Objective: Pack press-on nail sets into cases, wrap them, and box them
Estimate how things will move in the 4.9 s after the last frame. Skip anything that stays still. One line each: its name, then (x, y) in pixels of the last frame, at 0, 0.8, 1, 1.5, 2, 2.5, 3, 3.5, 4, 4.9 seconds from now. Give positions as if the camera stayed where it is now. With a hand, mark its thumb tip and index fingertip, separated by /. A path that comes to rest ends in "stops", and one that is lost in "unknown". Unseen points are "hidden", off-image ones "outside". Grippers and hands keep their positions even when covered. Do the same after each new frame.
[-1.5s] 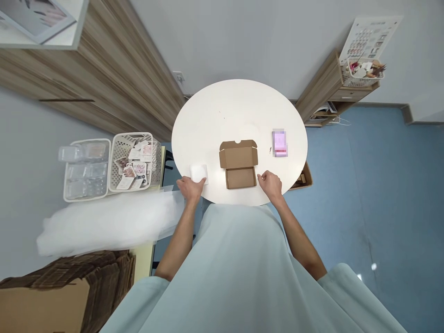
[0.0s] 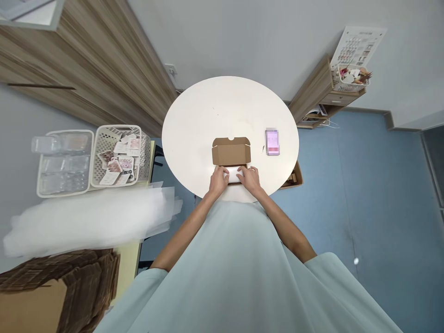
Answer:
small brown cardboard box: (232, 161) (230, 160) (229, 160) (229, 156) (232, 164) (232, 167) (231, 171) (232, 171) (233, 169) (237, 176)
white foam-wrapped packet: (233, 174) (229, 166) (229, 166) (229, 166) hidden hidden hidden hidden hidden hidden
left hand: (226, 176)/(228, 174) (219, 163)/(215, 157) (213, 155)/(202, 146) (218, 150)/(208, 137) (223, 172)/(218, 157) (219, 178)/(219, 167) (217, 186)/(221, 178) (218, 185)/(215, 174) (221, 182)/(216, 171) (221, 175)/(219, 175)
right hand: (239, 174)/(238, 172) (241, 161)/(244, 154) (242, 151)/(249, 141) (244, 145)/(247, 134) (248, 173)/(245, 158) (250, 177)/(248, 167) (247, 185)/(244, 181) (248, 184)/(246, 181) (246, 183)/(246, 175) (252, 174)/(251, 177)

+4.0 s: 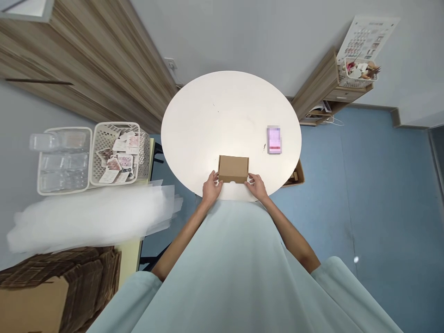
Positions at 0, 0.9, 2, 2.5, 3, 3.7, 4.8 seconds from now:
small brown cardboard box: (233, 168) (236, 175) (237, 175) (244, 179) (255, 193) (311, 212) (313, 162)
left hand: (221, 181)/(216, 169) (221, 175)/(219, 174) (224, 175)/(221, 175) (234, 191)/(231, 186) (245, 204)/(239, 199) (297, 218)/(290, 213) (311, 168)/(309, 167)
right hand: (246, 182)/(247, 174) (252, 173)/(251, 177) (251, 173)/(252, 174) (258, 186)/(256, 184) (267, 200)/(266, 197) (328, 223)/(324, 221) (313, 168)/(315, 167)

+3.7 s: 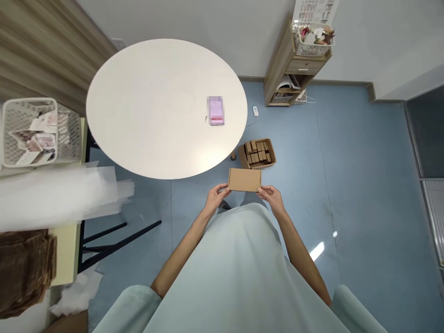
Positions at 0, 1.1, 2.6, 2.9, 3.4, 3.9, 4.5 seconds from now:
small brown cardboard box: (245, 179) (273, 137) (265, 145) (265, 145) hidden hidden hidden
left hand: (231, 187)/(230, 185) (270, 143)/(269, 144) (266, 142)/(266, 142) (276, 136)/(273, 138) (269, 135)/(265, 135) (167, 174)/(174, 167) (46, 197)/(70, 189)
right hand: (259, 188)/(262, 188) (272, 144)/(275, 143) (269, 139)/(270, 139) (281, 138)/(282, 140) (277, 133)/(279, 135) (195, 171)/(203, 170) (75, 175)/(87, 175)

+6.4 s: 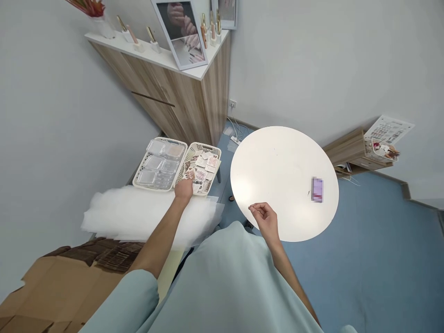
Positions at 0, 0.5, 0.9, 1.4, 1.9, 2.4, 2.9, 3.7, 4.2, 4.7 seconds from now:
card of press-on nails: (189, 174) (237, 182) (274, 192) (274, 195) (272, 192) (276, 194) (276, 198) (278, 202) (273, 197) (272, 195)
left hand: (188, 186)/(190, 185) (236, 185)/(230, 181) (272, 195)/(263, 193) (271, 193)/(278, 194) (274, 196)/(272, 191) (273, 199)/(265, 189) (273, 201)/(265, 194) (269, 197)/(278, 204) (277, 207)/(272, 195) (274, 206)/(265, 184)
right hand: (252, 207)/(253, 210) (270, 200)/(268, 202) (284, 194)/(280, 198) (283, 196)/(277, 201) (284, 193)/(280, 194) (284, 193)/(281, 197) (283, 196)/(279, 197) (285, 198)/(281, 202) (283, 197)/(281, 193) (280, 201)/(278, 205)

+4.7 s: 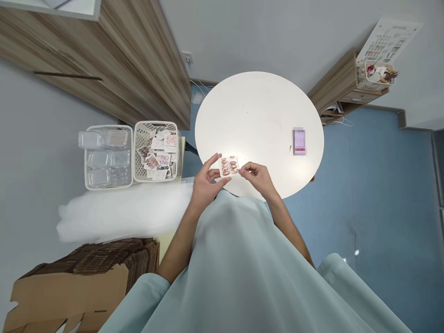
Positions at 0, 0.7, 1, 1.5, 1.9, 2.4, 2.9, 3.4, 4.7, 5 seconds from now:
card of press-on nails: (229, 166) (233, 163) (234, 165) (243, 169) (242, 166) (241, 173) (228, 174) (223, 174) stops
clear hinged plastic case: (117, 137) (117, 137) (117, 137) (117, 137) (117, 137) (117, 137) (117, 137) (117, 137) (119, 138) (124, 144)
left hand: (232, 178)/(220, 153) (230, 164)/(221, 153) (234, 164)/(226, 155) (236, 164)/(233, 158) (247, 164)/(237, 157) (237, 164)/(245, 166) (214, 166)/(226, 168) (171, 178)/(182, 177) (121, 143)/(113, 132) (126, 149)/(118, 138)
right hand: (238, 170)/(241, 174) (231, 176)/(244, 162) (231, 176)/(240, 168) (253, 169)/(235, 170) (250, 171)/(246, 171) (246, 183)/(248, 151) (229, 182)/(226, 156) (225, 179)/(220, 163) (163, 174)/(163, 160) (167, 176)/(167, 163)

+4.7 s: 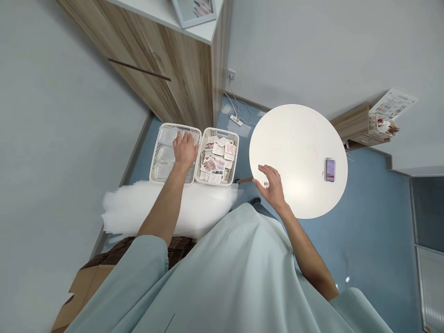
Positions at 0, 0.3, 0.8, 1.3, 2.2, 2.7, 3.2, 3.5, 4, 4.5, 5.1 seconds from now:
clear hinged plastic case: (190, 138) (191, 143) (222, 154) (287, 184) (311, 199) (310, 202) (306, 193) (304, 191) (299, 188) (271, 192) (258, 195)
left hand: (203, 144)/(195, 133) (202, 149)/(194, 138) (232, 161)/(222, 141) (301, 196)/(292, 172) (329, 210)/(323, 190) (328, 213)/(325, 195) (323, 205)/(311, 184) (319, 202)/(307, 183) (305, 194)/(294, 182) (280, 195)/(271, 185) (268, 198)/(258, 188)
right hand: (254, 180)/(256, 168) (256, 182)/(257, 170) (265, 183)/(266, 172) (300, 190)/(295, 173) (324, 209)/(320, 189) (322, 212)/(320, 192) (324, 201)/(317, 192) (317, 194)/(317, 199) (318, 185)/(312, 189) (289, 180)/(283, 180) (271, 189)/(271, 182)

